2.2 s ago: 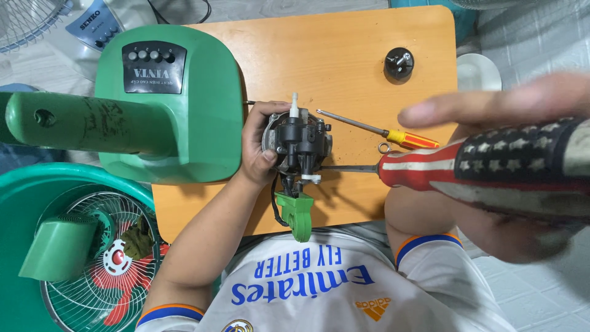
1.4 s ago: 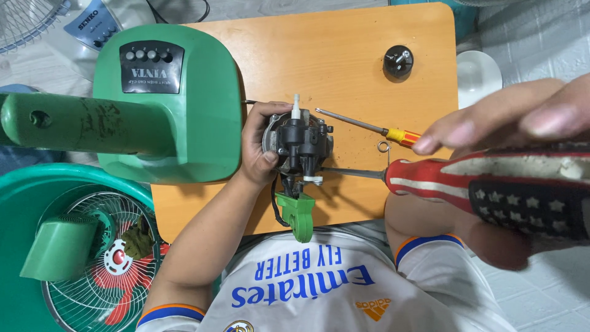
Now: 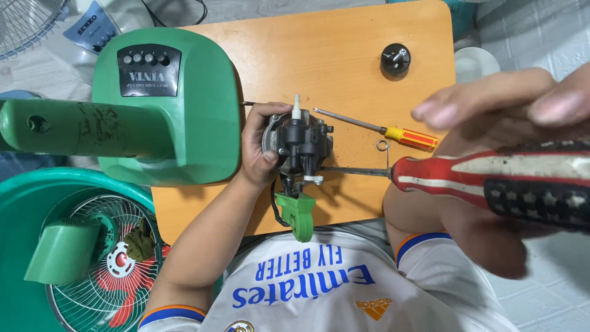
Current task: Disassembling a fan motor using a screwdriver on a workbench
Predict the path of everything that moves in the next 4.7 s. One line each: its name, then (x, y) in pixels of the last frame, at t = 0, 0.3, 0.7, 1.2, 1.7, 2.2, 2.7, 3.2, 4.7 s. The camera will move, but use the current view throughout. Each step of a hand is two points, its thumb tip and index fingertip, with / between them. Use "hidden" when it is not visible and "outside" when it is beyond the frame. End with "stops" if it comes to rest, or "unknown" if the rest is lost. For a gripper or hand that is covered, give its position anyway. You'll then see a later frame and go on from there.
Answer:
fan motor with black gearbox and green bracket: (298, 153) (285, 144) (291, 148) (297, 152) (294, 149) (282, 139) (295, 153) (305, 158) (305, 151)
large screwdriver with stars-and-stripes handle: (458, 179) (443, 194) (442, 185) (450, 172) (457, 194) (436, 223) (452, 201) (457, 192) (455, 174)
left hand: (271, 152)/(285, 112) (258, 144)/(271, 107) (262, 153)/(276, 108) (269, 152)/(285, 113) (265, 147)/(280, 109) (253, 138)/(266, 104) (267, 150)/(284, 112) (283, 159)/(296, 117) (281, 157)/(288, 114)
right hand: (519, 254)/(490, 137) (477, 263)/(453, 168) (476, 259)/(487, 141) (490, 227)/(504, 117) (474, 253)/(521, 171) (507, 282)/(462, 261) (433, 213)/(479, 188) (549, 285)/(471, 195) (577, 203)/(463, 166)

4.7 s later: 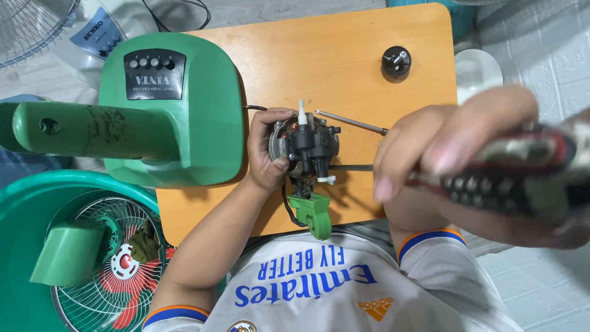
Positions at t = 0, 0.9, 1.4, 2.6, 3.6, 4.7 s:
fan motor with black gearbox and green bracket: (305, 154) (283, 145) (274, 136) (293, 154) (271, 148) (320, 169)
large screwdriver with stars-and-stripes handle: (447, 175) (439, 170) (436, 184) (373, 142) (480, 188) (396, 157)
left hand: (281, 160)/(288, 118) (254, 150)/(266, 110) (244, 142)/(256, 106) (266, 151)/(281, 115) (243, 163)/(238, 119) (316, 197)/(297, 143)
right hand: (562, 202)/(455, 167) (531, 252)/(491, 133) (422, 241)/(416, 183) (350, 177)/(423, 117) (498, 226)/(578, 190) (421, 138)/(378, 163)

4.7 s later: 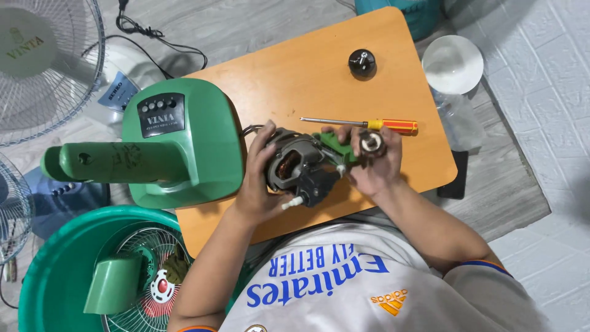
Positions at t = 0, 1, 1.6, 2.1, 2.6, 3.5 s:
fan motor with black gearbox and green bracket: (301, 166) (273, 142) (269, 133) stops
large screwdriver with stars-and-stripes handle: (371, 145) (415, 105) (422, 136) (414, 136) (414, 133) (423, 135)
left hand: (303, 192)/(275, 146) (274, 158)/(270, 139) (270, 144)/(269, 129) (275, 141)/(270, 127) stops
right hand: (388, 124)/(357, 154) (449, 99)/(441, 90) (480, 113)/(470, 109) (470, 108)/(463, 106) (468, 104)/(463, 102) (485, 117)/(465, 108)

